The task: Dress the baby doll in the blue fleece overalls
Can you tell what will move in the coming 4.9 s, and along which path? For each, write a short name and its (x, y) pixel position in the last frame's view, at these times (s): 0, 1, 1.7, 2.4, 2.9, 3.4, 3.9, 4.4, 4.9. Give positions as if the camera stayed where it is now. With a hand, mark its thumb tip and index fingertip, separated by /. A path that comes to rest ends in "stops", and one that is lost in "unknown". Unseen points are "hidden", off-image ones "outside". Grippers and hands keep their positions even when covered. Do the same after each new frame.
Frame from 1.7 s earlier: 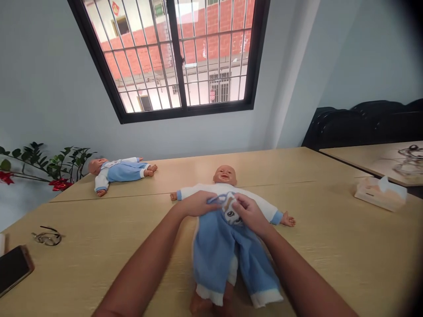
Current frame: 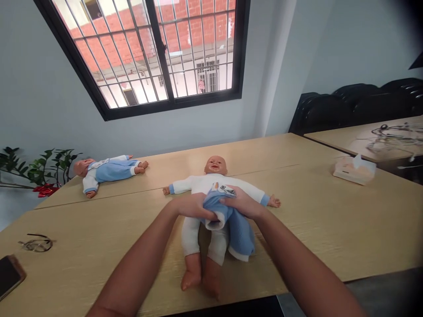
blue fleece overalls: (230, 218) (219, 265) (209, 249) (188, 246) (195, 244) (196, 245) (195, 233) (221, 195) (222, 205)
baby doll in white onesie: (211, 206) (209, 206) (214, 201) (220, 202) (221, 203) (222, 203) (222, 203) (221, 203) (220, 206)
left hand: (214, 217)/(212, 212) (190, 263)/(194, 265) (181, 234)/(178, 222) (164, 211)/(159, 217) (171, 219)/(169, 207) (184, 218)/(178, 204) (171, 206)/(167, 201) (167, 210)/(157, 203) (179, 247)/(176, 230)
right hand: (218, 199)/(212, 192) (194, 224)/(189, 231) (215, 198)/(198, 184) (204, 212)/(189, 198) (204, 212)/(201, 207) (198, 208)/(195, 204) (200, 198)/(197, 206) (237, 170)/(239, 161) (229, 178)/(226, 181)

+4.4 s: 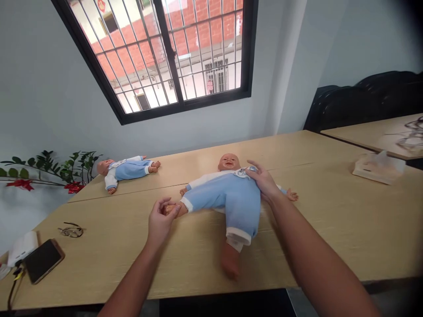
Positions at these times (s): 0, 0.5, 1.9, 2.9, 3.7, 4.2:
blue fleece overalls: (230, 194) (230, 202) (230, 208) (218, 206) stops
left hand: (179, 205)/(170, 199) (190, 239)/(187, 224) (222, 197)/(223, 187) (219, 188)/(221, 185) (221, 196)/(226, 192) (222, 196)/(229, 188)
right hand: (245, 169)/(248, 161) (237, 176)/(234, 180) (237, 174)/(236, 178) (225, 199)/(223, 199) (226, 192)/(221, 187) (226, 194)/(219, 183)

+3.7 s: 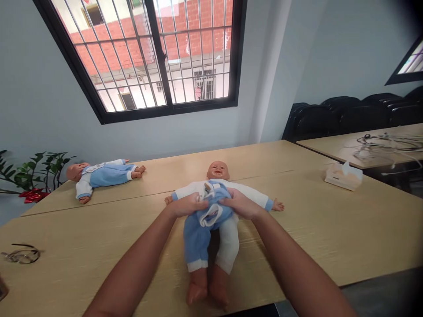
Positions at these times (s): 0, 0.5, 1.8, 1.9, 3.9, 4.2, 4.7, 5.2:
blue fleece overalls: (208, 216) (208, 218) (207, 253) (205, 255) (213, 230) (217, 230) (217, 218) (220, 214)
left hand: (211, 205)/(216, 200) (214, 207)/(220, 196) (204, 249)/(210, 255) (202, 251)/(207, 252) (208, 244)/(202, 228) (201, 240)/(196, 227) (189, 226)/(187, 219) (223, 262)/(211, 240)
right hand: (217, 201)/(212, 195) (217, 204)/(209, 191) (224, 215)/(220, 205) (220, 209)/(226, 196) unknown

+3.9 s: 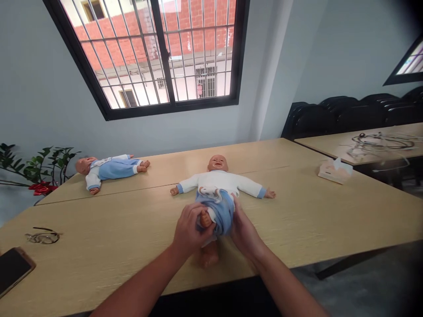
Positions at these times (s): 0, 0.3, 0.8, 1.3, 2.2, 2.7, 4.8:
blue fleece overalls: (217, 213) (220, 213) (219, 204) (223, 199) (224, 206) (226, 207) (229, 211)
baby doll in white onesie: (217, 197) (219, 198) (219, 196) (222, 194) (222, 197) (222, 199) (226, 203)
left hand: (212, 224)/(207, 211) (206, 220)/(202, 209) (196, 210)/(193, 204) (226, 237)/(215, 219) (196, 183)/(200, 189) (198, 196)/(195, 192) (203, 210)/(203, 206)

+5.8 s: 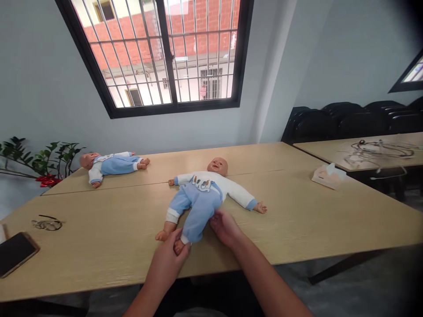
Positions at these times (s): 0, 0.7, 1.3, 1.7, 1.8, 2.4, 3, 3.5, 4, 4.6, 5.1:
blue fleece overalls: (200, 201) (197, 204) (198, 206) (202, 203) (203, 204) (212, 201) (208, 201) (210, 204) (208, 202) (206, 198) (204, 200)
baby doll in white onesie: (204, 195) (203, 199) (203, 199) (206, 199) (206, 200) (212, 195) (206, 191) (212, 201) (205, 191) stops
left hand: (187, 241)/(184, 228) (161, 220)/(160, 220) (167, 238)/(165, 235) (205, 275)/(200, 256) (201, 266)/(199, 249) (192, 235)/(195, 223) (189, 183)/(189, 183) (186, 184)/(190, 182) (191, 183)/(192, 182) (185, 183)/(189, 181) (185, 179)/(184, 181)

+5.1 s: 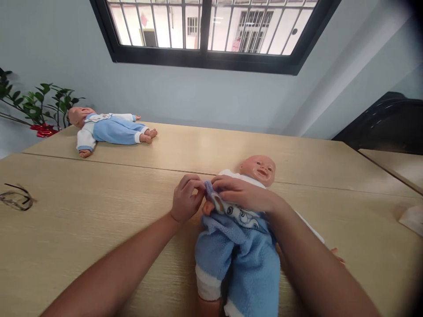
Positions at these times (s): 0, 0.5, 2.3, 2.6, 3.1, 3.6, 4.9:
blue fleece overalls: (237, 242) (239, 238) (230, 238) (224, 235) (225, 242) (228, 246) (228, 245)
baby doll in white onesie: (239, 227) (242, 225) (231, 227) (226, 226) (227, 232) (230, 231) (227, 226)
left hand: (205, 185)/(203, 189) (219, 202)/(218, 183) (186, 166)/(193, 164) (185, 166)/(191, 166) (186, 172)/(189, 171) (178, 195)/(180, 187) (201, 220)/(203, 215)
right hand: (215, 195)/(210, 199) (217, 171)/(218, 179) (233, 173)/(234, 178) (192, 290)/(198, 294) outside outside/(195, 310) (223, 170)/(228, 172)

